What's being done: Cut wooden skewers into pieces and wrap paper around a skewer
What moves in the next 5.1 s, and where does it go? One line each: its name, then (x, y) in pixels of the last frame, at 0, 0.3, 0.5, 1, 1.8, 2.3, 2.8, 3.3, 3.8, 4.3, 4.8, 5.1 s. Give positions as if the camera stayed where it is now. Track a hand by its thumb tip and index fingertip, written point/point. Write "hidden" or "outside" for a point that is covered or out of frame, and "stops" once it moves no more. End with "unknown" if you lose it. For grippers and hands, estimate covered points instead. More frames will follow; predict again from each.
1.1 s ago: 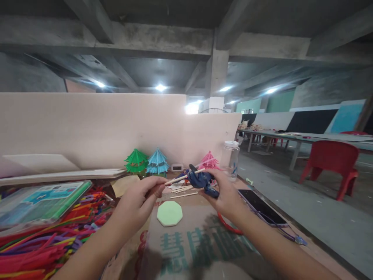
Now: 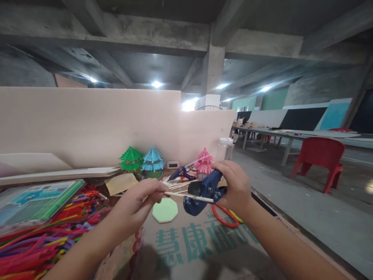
blue cutting pliers: (205, 191) (204, 192) (206, 191) (204, 193) (204, 200) (205, 195) (200, 192) (191, 193) (182, 213) stops
wooden skewer: (189, 196) (190, 197) (189, 196) (191, 198) (192, 207) (192, 201) (173, 188) (163, 179) hidden hidden hidden hidden
wooden skewer: (143, 197) (143, 197) (143, 197) (143, 197) (143, 197) (143, 197) (143, 197) (143, 197) (143, 197) (143, 197) (150, 192) (153, 189)
cut skewer piece: hidden hidden hidden hidden hidden hidden hidden outside outside (192, 192) hidden hidden
left hand: (159, 191)/(168, 196) (159, 192)/(169, 195) (160, 192)/(169, 194) (161, 194)/(170, 197) (159, 196)/(168, 202) (162, 196)/(169, 205) (165, 190)/(167, 198) (156, 184)/(155, 191) outside (180, 194)/(183, 203) (169, 186)/(168, 182) (146, 201)/(144, 194)
right hand: (211, 182)/(209, 168) (211, 183)/(208, 168) (210, 183)/(209, 168) (211, 183)/(209, 171) (213, 182)/(210, 171) (214, 182)/(211, 178) (210, 183)/(206, 176) (197, 199)/(193, 187) (194, 215)/(189, 203) (192, 215)/(188, 204) stops

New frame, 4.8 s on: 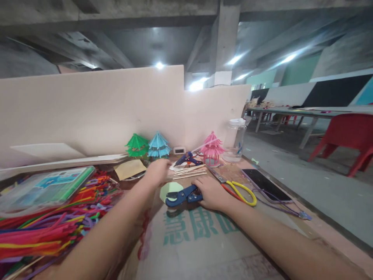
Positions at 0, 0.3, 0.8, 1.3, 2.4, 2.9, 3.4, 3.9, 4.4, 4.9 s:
blue cutting pliers: (185, 195) (186, 196) (187, 191) (205, 158) (207, 172) (208, 173) (211, 179) (184, 221) (184, 215) (183, 210)
wooden skewer: (156, 175) (158, 173) (155, 168) (171, 156) (188, 176) (190, 177) (170, 166) (176, 177) hidden hidden
left hand: (174, 171)/(172, 166) (153, 184)/(150, 178) (155, 169)/(155, 168) (159, 182)/(167, 181) (155, 178)/(166, 183) (162, 183)/(170, 188) (157, 172)/(164, 176) (170, 179)/(176, 179) (145, 230)/(150, 230) outside
right hand: (198, 197)/(193, 188) (198, 197)/(193, 189) (198, 194)/(193, 184) (200, 165)/(200, 153) (215, 165)/(213, 152) (218, 165)/(212, 162) (216, 167)/(211, 159) (196, 207)/(189, 199) stops

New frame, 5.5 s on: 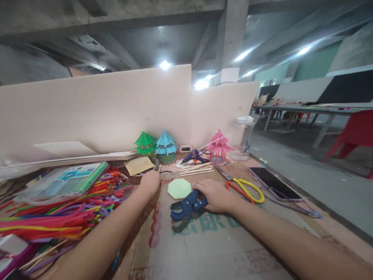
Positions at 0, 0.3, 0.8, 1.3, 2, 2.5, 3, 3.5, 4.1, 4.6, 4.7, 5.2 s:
blue cutting pliers: (189, 205) (189, 204) (208, 156) (213, 159) (219, 166) (220, 170) (221, 165) (220, 188) (223, 152) (223, 153) (224, 152) (248, 143)
wooden skewer: (160, 171) (161, 167) (187, 147) (197, 159) (201, 170) (201, 175) (206, 166) (185, 155) (189, 166) (206, 163) (205, 163) (221, 165)
right hand: (200, 202)/(192, 192) (201, 202)/(192, 191) (208, 163)/(207, 150) (223, 160)/(218, 145) (230, 156)/(227, 144) (231, 157)/(228, 148) (233, 156)/(228, 158) (225, 162)/(222, 159) (216, 159)/(218, 160) (217, 161)/(217, 163) (217, 160)/(218, 162) (238, 139)/(236, 152)

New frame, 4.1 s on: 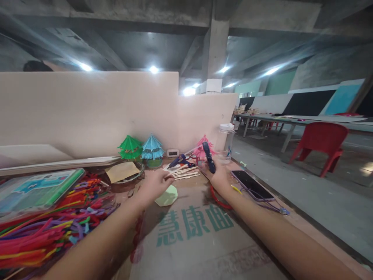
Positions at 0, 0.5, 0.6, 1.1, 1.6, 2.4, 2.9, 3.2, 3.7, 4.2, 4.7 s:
blue cutting pliers: (209, 158) (209, 158) (210, 158) (231, 149) (226, 146) (216, 163) (213, 169) stops
wooden skewer: (176, 172) (193, 169) (192, 169) (206, 170) (209, 178) (193, 168) hidden hidden hidden hidden hidden
left hand: (173, 177)/(172, 182) (191, 180)/(188, 175) (190, 179)/(187, 175) (208, 182)/(206, 182) (209, 189)/(213, 192) (198, 180)/(197, 177) outside outside outside outside outside
right hand: (202, 164)/(204, 166) (203, 166)/(204, 168) (204, 165)/(204, 167) (222, 145)/(220, 157) (216, 145)/(212, 162) unknown

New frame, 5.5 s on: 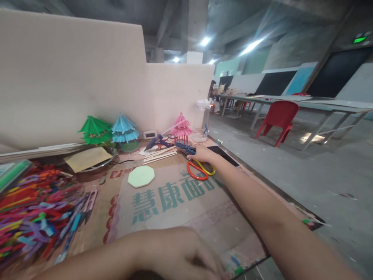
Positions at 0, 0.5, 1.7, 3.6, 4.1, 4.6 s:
blue cutting pliers: (187, 149) (186, 150) (189, 152) (194, 157) stops
bunch of cut wooden sticks: (160, 155) (160, 155) (167, 152) (150, 177) (157, 172) (152, 175)
left hand: (219, 279)/(230, 271) (203, 245)/(208, 242) (163, 158)/(161, 153) unknown
right hand: (186, 158)/(189, 151) (186, 158)/(187, 151) (184, 160)/(187, 150) (141, 173)/(138, 190) (145, 167)/(144, 181) (145, 175)/(144, 187)

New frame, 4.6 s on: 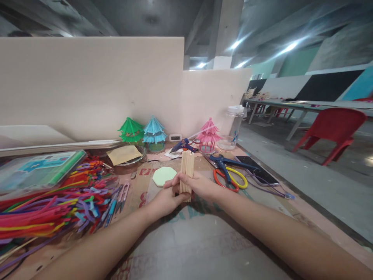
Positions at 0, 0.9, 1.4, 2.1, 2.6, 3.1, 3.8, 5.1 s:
bunch of cut wooden sticks: (186, 176) (202, 173) (202, 177) (204, 175) stops
short wooden stick: hidden hidden hidden (205, 156) (190, 172) (192, 178) (188, 178) (189, 182)
tan paper sheet: (124, 155) (128, 155) (128, 154) (187, 209) (182, 210) (184, 210) stops
right hand: (179, 174)/(175, 186) (192, 167)/(189, 165) (203, 170)/(195, 161) (203, 147)/(199, 153) (177, 185)/(185, 200) (179, 191)/(185, 204) (176, 195)/(180, 207) (185, 175)/(186, 183)

